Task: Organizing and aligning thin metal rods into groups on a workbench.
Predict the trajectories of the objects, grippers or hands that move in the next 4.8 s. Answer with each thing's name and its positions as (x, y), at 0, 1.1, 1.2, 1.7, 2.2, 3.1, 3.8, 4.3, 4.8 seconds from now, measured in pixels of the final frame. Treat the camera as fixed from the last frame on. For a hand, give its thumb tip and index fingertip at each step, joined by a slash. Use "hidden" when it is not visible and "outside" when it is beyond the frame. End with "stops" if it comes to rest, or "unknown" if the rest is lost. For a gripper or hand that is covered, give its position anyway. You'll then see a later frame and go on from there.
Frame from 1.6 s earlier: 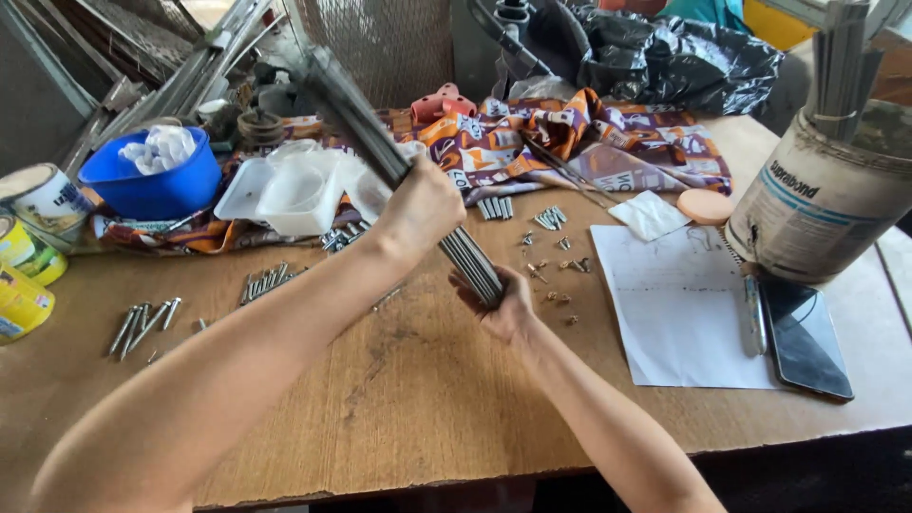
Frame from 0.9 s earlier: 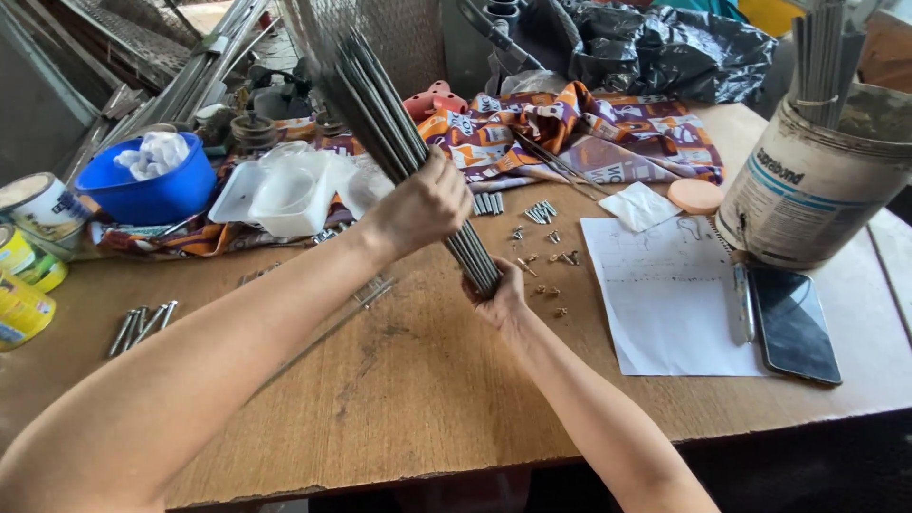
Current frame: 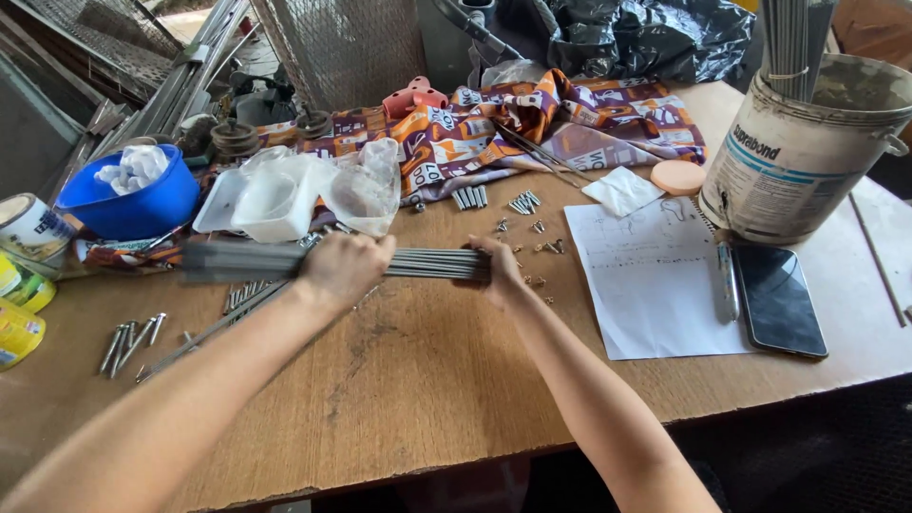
bundle of thin grey metal rods: (342, 262) (382, 328) (382, 329) (381, 325) (386, 318) (397, 322) (399, 321) stops
tan rubber band: hidden hidden hidden (537, 239) (498, 239) hidden hidden hidden hidden
left hand: (370, 259)/(375, 259) (419, 328)/(405, 314) (430, 329)/(407, 317) (407, 319)/(390, 317) (404, 320)/(393, 315) (410, 324)/(400, 318) (418, 325)/(403, 315) stops
right hand: (470, 236)/(464, 250) (488, 227)/(473, 267) (490, 229)/(474, 267) (530, 241)/(532, 236) (494, 241)/(500, 238) (425, 311)/(407, 299) (412, 295)/(407, 292) (408, 288)/(414, 286) (429, 279)/(423, 274)

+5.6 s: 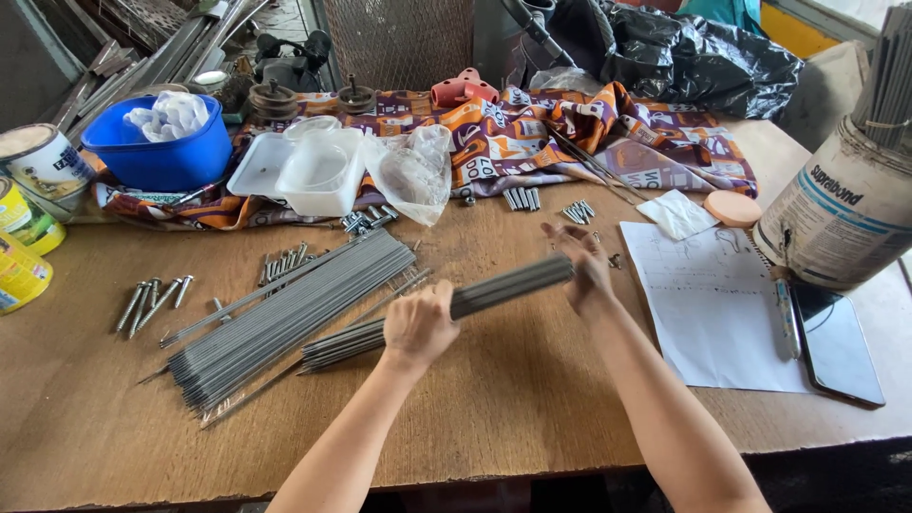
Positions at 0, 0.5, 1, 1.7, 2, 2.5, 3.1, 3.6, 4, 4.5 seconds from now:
bundle of thin grey metal rods: (439, 311) (425, 306) (405, 290) (404, 287) (404, 287) (417, 301) (419, 302) (423, 307) (444, 311) (444, 307)
tan rubber band: hidden (515, 264) (492, 242) (501, 225) (500, 234) (519, 261) (523, 260) (522, 266) (530, 278) (533, 276)
left hand: (462, 315)/(446, 307) (438, 307)/(430, 304) (408, 290)/(404, 293) (412, 285)/(404, 285) (410, 283)/(403, 287) (430, 298)/(421, 294) (440, 299)/(418, 295) (441, 303)/(430, 298) (459, 317)/(447, 305) (462, 317)/(444, 305)
right hand: (561, 228)/(561, 231) (511, 262)/(518, 242) (531, 254)/(531, 256) (550, 239)/(545, 213) (531, 265)/(540, 233) (530, 240)/(533, 235) (512, 254)/(516, 242) (531, 236)/(499, 243) (492, 270)/(469, 273) (517, 253)/(505, 259)

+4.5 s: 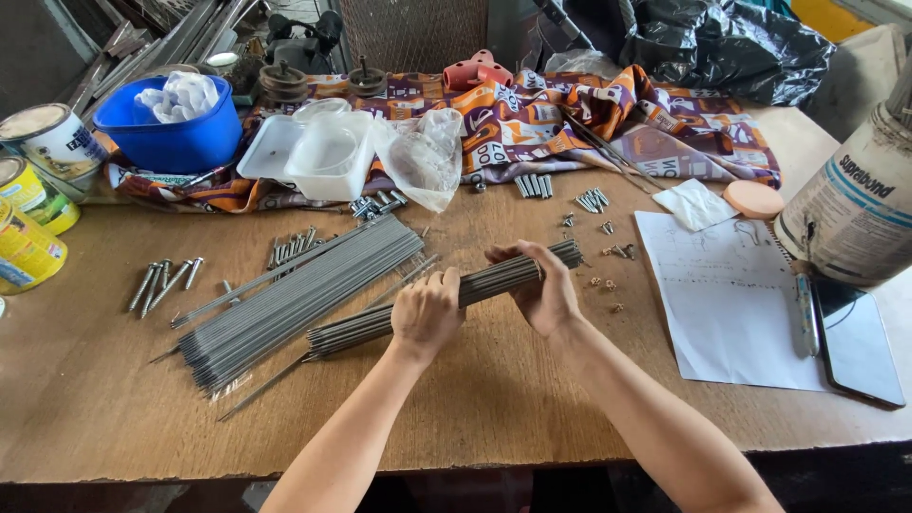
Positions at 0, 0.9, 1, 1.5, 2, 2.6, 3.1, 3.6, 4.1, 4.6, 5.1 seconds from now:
bundle of thin grey metal rods: (447, 296) (445, 297) (445, 299) (445, 297) (530, 259) (553, 273) (553, 273) (547, 264) (549, 264) (546, 263) (517, 262)
tan rubber band: (539, 266) (512, 271) (516, 273) (512, 276) (596, 242) (593, 249) (590, 256) (577, 257) (564, 258) (551, 259) (525, 259)
left hand: (467, 306)/(448, 293) (459, 297)/(446, 291) (456, 295)/(452, 292) (449, 293)/(450, 291) (439, 286)/(439, 279) (483, 320)/(463, 316) (478, 323)/(467, 320) (472, 317)/(458, 312) (481, 321)/(466, 314) (480, 318)/(460, 312) (434, 280)/(427, 275)
right hand: (522, 242)/(510, 248) (526, 236)/(509, 247) (507, 251)/(497, 259) (518, 250)/(500, 263) (597, 214)/(590, 224) (594, 215)/(605, 230) (602, 211)/(608, 221) (538, 236)/(530, 243) (543, 237)/(549, 257) (565, 223)/(558, 234) (525, 243)/(510, 241)

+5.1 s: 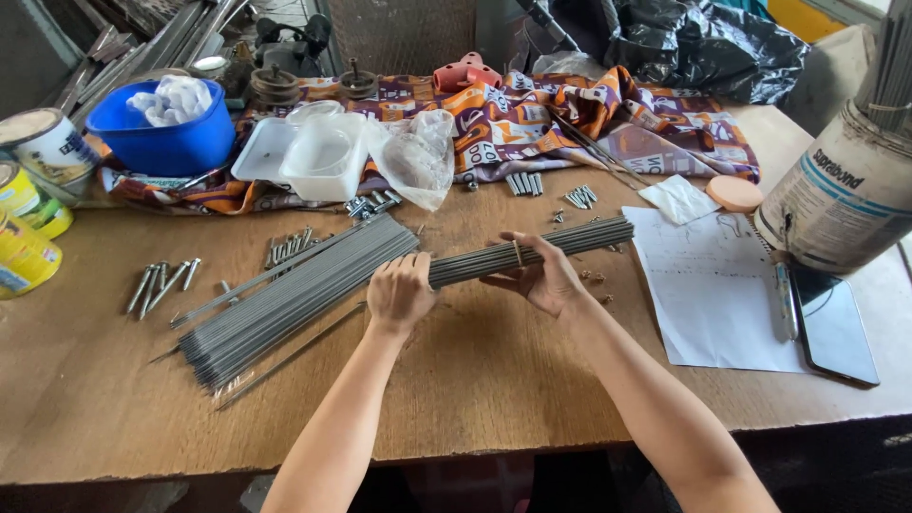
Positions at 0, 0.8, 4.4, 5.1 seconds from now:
bundle of thin grey metal rods: (510, 255) (511, 255) outside outside
left hand: (430, 275)/(422, 270) (433, 273)/(428, 260) (499, 320)/(498, 305) (507, 323)/(502, 301)
right hand: (518, 236)/(503, 235) (521, 236)/(509, 238) outside outside

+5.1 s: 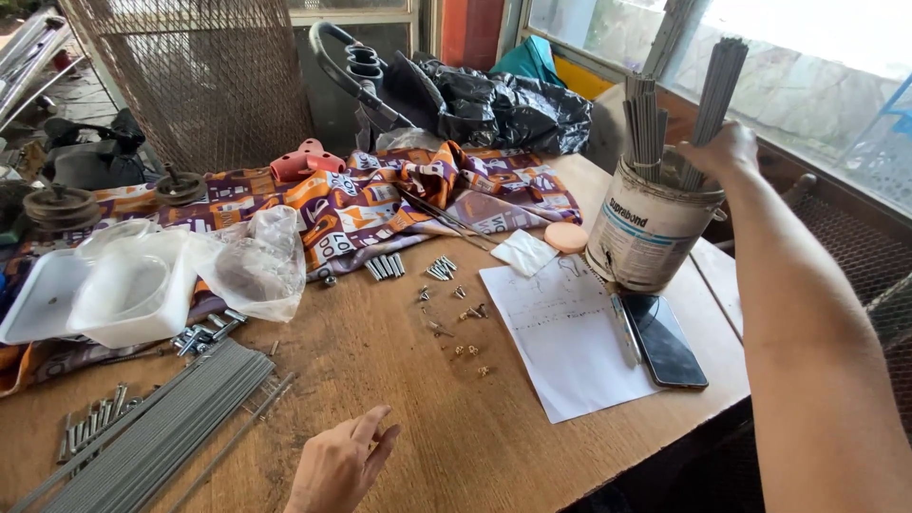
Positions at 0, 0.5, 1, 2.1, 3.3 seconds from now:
bundle of thin grey metal rods: (705, 131) (680, 162) (680, 154) hidden (411, 394)
left hand: (395, 434)/(385, 410) (383, 435)/(376, 410) (383, 434)/(376, 411) (364, 417)/(359, 396) (439, 447)/(407, 468)
right hand: (676, 147)/(699, 146) (663, 182)/(691, 174) (661, 178)/(687, 167) unknown

